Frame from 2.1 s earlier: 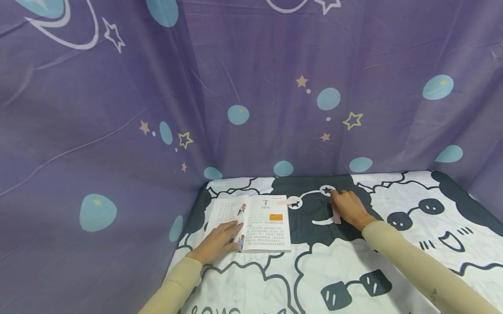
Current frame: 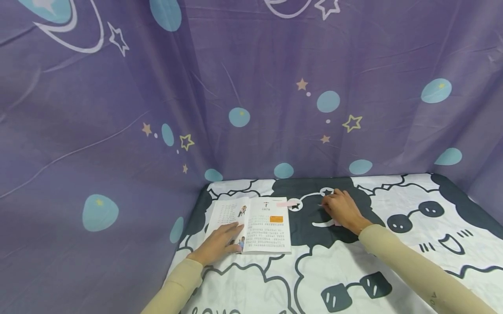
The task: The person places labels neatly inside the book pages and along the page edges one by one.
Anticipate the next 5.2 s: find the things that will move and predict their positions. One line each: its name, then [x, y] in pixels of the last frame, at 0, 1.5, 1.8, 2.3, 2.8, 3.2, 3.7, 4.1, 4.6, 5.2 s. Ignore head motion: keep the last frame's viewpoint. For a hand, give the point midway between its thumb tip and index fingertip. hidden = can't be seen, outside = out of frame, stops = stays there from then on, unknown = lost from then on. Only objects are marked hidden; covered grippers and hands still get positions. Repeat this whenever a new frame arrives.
pink sticky label: [321, 206] [293, 208] [286, 212] [281, 213] [280, 215] hidden hidden hidden [284, 214] [288, 214]
right hand: [318, 205] [291, 208] [285, 210] [276, 212] [276, 214] [275, 216] [275, 219] [276, 218] [287, 215] [305, 216]

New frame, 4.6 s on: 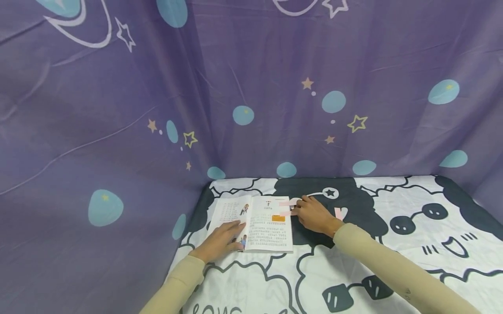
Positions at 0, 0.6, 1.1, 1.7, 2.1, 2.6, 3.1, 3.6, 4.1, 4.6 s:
right hand: [289, 215] [308, 216] [320, 220] [328, 222] [332, 226] [334, 222] [332, 216] [329, 212] [333, 210] [333, 209]

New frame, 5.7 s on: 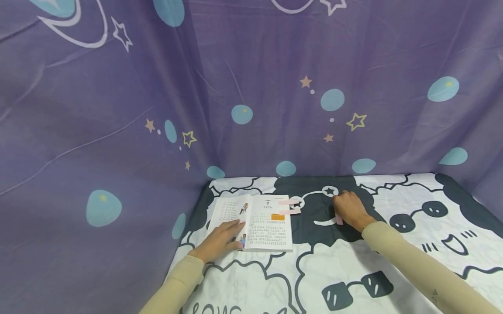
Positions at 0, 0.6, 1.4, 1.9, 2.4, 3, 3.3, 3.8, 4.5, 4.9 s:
pink sticky label: hidden hidden hidden hidden [336, 207] [330, 205] [324, 206] hidden hidden [290, 216]
right hand: [333, 207] [332, 205] [333, 205] [333, 205] [328, 205] [325, 205] [321, 206] [312, 210] [297, 214] [288, 218]

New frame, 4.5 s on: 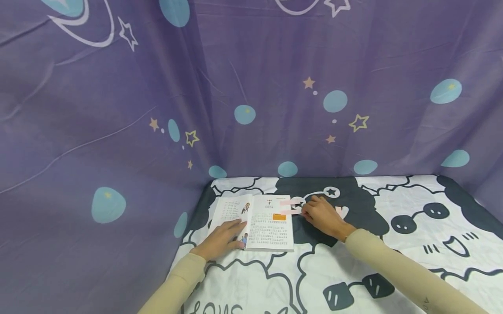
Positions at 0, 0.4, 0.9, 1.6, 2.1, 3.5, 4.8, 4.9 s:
pink sticky label: hidden [291, 217] [286, 222] [285, 226] [284, 227] [283, 226] [292, 225] [292, 225]
right hand: [298, 215] [289, 218] [280, 222] [278, 225] [278, 226] [279, 226] [315, 218] [316, 218]

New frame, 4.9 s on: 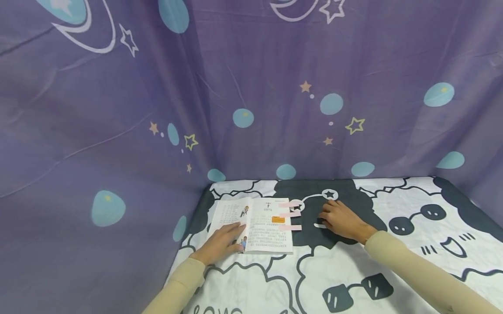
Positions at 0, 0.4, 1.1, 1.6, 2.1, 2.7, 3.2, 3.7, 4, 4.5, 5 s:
right hand: [315, 220] [323, 221] [330, 224] [333, 225] [332, 219] [328, 215] [331, 212] stops

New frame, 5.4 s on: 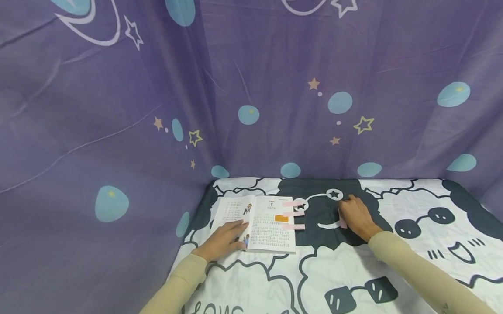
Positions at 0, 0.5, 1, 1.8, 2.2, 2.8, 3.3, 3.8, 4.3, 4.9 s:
pink sticky label: hidden hidden hidden [341, 212] [338, 210] [328, 214] [319, 217] [312, 220] [304, 227] [291, 234]
right hand: [338, 211] [338, 208] [338, 207] [338, 209] [334, 210] [326, 214] [318, 216] [310, 220] [300, 227] [288, 234]

